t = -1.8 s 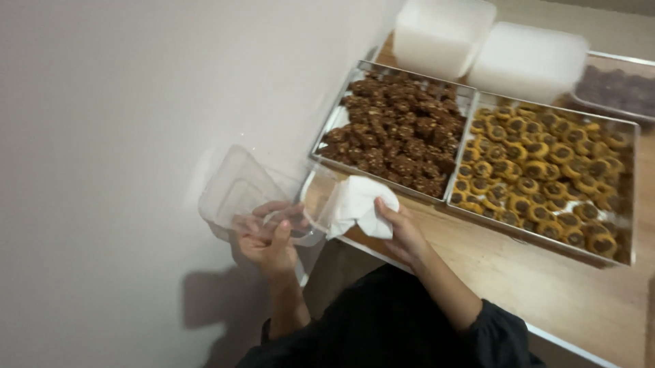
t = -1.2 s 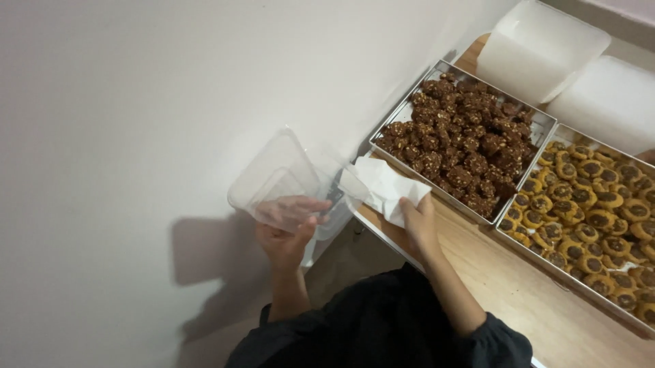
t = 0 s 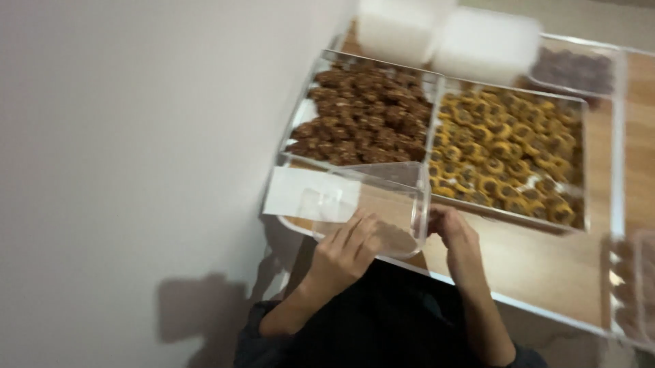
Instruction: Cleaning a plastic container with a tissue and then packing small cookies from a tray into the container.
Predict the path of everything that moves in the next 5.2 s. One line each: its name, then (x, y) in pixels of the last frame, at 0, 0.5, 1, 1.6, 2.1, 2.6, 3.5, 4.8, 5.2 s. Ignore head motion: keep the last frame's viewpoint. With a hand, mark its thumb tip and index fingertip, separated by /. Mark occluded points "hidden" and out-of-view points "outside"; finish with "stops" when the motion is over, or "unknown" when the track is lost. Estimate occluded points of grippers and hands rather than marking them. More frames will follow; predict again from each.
clear plastic container: (370, 208) (436, 226) (453, 238) (461, 239) (465, 239) (468, 239) stops
left hand: (380, 236)/(373, 245) (450, 255)/(445, 256) (436, 256)/(437, 256) (416, 257)/(416, 241) (413, 252)/(414, 243) (415, 249)/(416, 244) (455, 196)/(452, 175) (461, 210)/(445, 189) (456, 210)/(444, 189)
right hand: (451, 213)/(423, 205) (488, 250)/(488, 242) (504, 262)/(501, 254) (550, 233)/(561, 216) (483, 201)/(465, 180) (490, 192)/(460, 181) (470, 204)/(471, 176) (439, 210)/(454, 186) (440, 207)/(458, 186)

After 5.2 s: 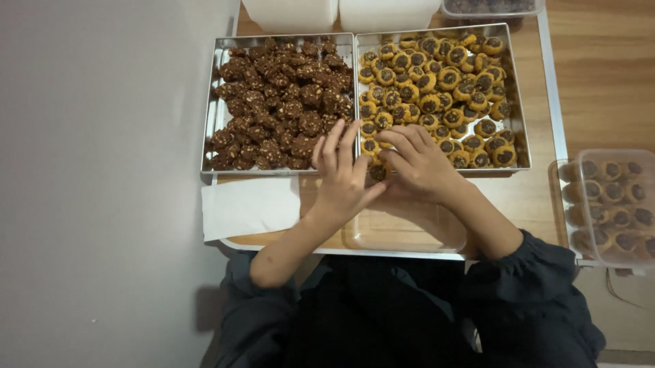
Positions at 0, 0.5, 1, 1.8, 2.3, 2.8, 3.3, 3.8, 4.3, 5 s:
yellow cookie with chocolate center: (378, 173) (378, 192) (375, 197) (373, 191) (369, 191) (365, 190) (365, 190) (365, 190) hidden hidden
yellow cookie with chocolate center: hidden hidden hidden hidden (411, 115) (392, 148) (388, 168) (388, 173) (387, 177) (386, 184)
left hand: (388, 179)/(368, 162) (381, 205)/(369, 178) (371, 208)/(368, 188) (368, 197)/(368, 182) (376, 188)/(375, 167) (378, 164)/(388, 139) (385, 179)/(398, 152) (388, 176)/(389, 160) (389, 187)/(388, 164) (395, 196)/(388, 169)
right hand: (371, 181)/(383, 153) (403, 191)/(399, 140) (421, 151)/(422, 121) (410, 126)/(417, 105) (402, 124)/(409, 104) (396, 162)/(390, 136) (395, 180)/(387, 156) (398, 184)/(385, 162) (398, 189)/(388, 168) (402, 185)/(387, 164)

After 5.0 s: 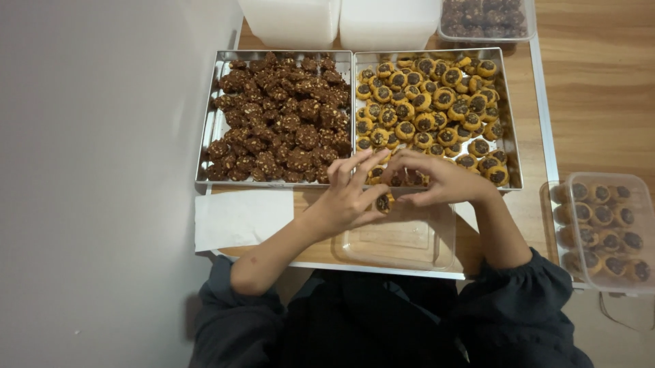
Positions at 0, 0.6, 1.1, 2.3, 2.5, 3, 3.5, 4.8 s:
left hand: (392, 214)/(385, 188) (385, 221)/(379, 192) (384, 218)/(376, 194) (383, 223)/(375, 200) (381, 220)/(375, 201) (379, 215)/(374, 199) (378, 215)/(375, 197) (379, 178)/(371, 182)
right hand: (400, 204)/(385, 182) (403, 195)/(388, 170) (405, 187)/(396, 165) (409, 177)/(404, 155) (410, 177)/(403, 155) (410, 175)/(404, 153) (412, 171)/(408, 151) (459, 119)/(477, 104)

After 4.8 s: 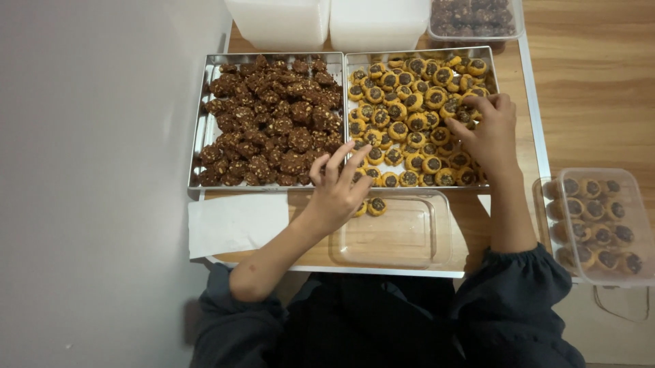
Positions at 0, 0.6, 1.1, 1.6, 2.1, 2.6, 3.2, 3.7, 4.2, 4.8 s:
yellow cookie with chocolate center: (463, 113) (457, 112) (455, 115) (397, 154) (388, 184) (385, 197) (388, 207) stops
left hand: (373, 179)/(364, 183) (378, 180)/(372, 183) (376, 180)/(371, 181) (376, 178)/(378, 169) (383, 195)/(390, 172) (384, 205)/(393, 183) (388, 222)/(393, 194) (387, 221)/(392, 195) (390, 222)/(389, 195) (394, 227)/(390, 196)
right hand: (450, 119)/(468, 103) (440, 117)/(456, 102) (440, 125)/(456, 106) (392, 171)/(395, 147) (387, 203)/(388, 174) (392, 210)/(383, 186) (395, 223)/(386, 198) (396, 224)/(386, 200) (407, 215)/(391, 192) (410, 202)/(407, 192)

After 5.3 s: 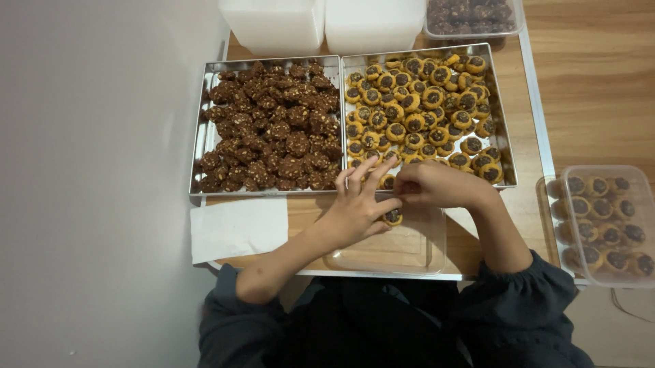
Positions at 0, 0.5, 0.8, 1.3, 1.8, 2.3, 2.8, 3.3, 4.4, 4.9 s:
yellow cookie with chocolate center: (461, 119) (461, 119) (461, 119) (461, 119) (461, 119) (461, 119) (461, 122) (455, 120) (389, 190) (390, 195)
left hand: (389, 229)/(396, 204) (387, 230)/(393, 206) (387, 232)/(391, 206) (387, 227)/(389, 204) (388, 226)/(385, 206) (396, 224)/(383, 204) (395, 218)/(384, 205) (393, 214)/(384, 203) (390, 200)/(394, 174) (393, 207)/(397, 181)
right hand: (406, 205)/(400, 198) (409, 204)/(401, 194) (409, 202)/(401, 194) (409, 202)/(400, 194) (410, 202)/(402, 193) (471, 119)/(479, 109) (451, 127)/(477, 124) (446, 126)/(469, 126) (394, 199)/(395, 169) (396, 205)/(388, 167)

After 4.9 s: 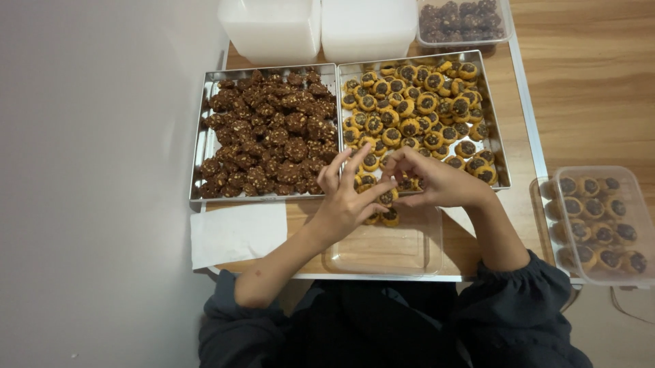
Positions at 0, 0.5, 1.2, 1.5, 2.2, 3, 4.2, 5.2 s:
yellow cookie with chocolate center: (387, 196) (385, 201) (399, 219) (405, 221) (411, 223) (415, 217) stops
left hand: (390, 209)/(393, 183) (390, 211)/(388, 188) (398, 229)/(404, 209) (401, 233)/(408, 212) (404, 233)/(409, 209) (408, 228)/(401, 216) (370, 226)/(369, 206) (359, 226)/(362, 209)
right hand: (393, 207)/(385, 170) (396, 209)/(374, 161) (426, 125)/(431, 108) (426, 125)/(430, 110) (420, 130)/(423, 115) (416, 132)/(418, 119) stops

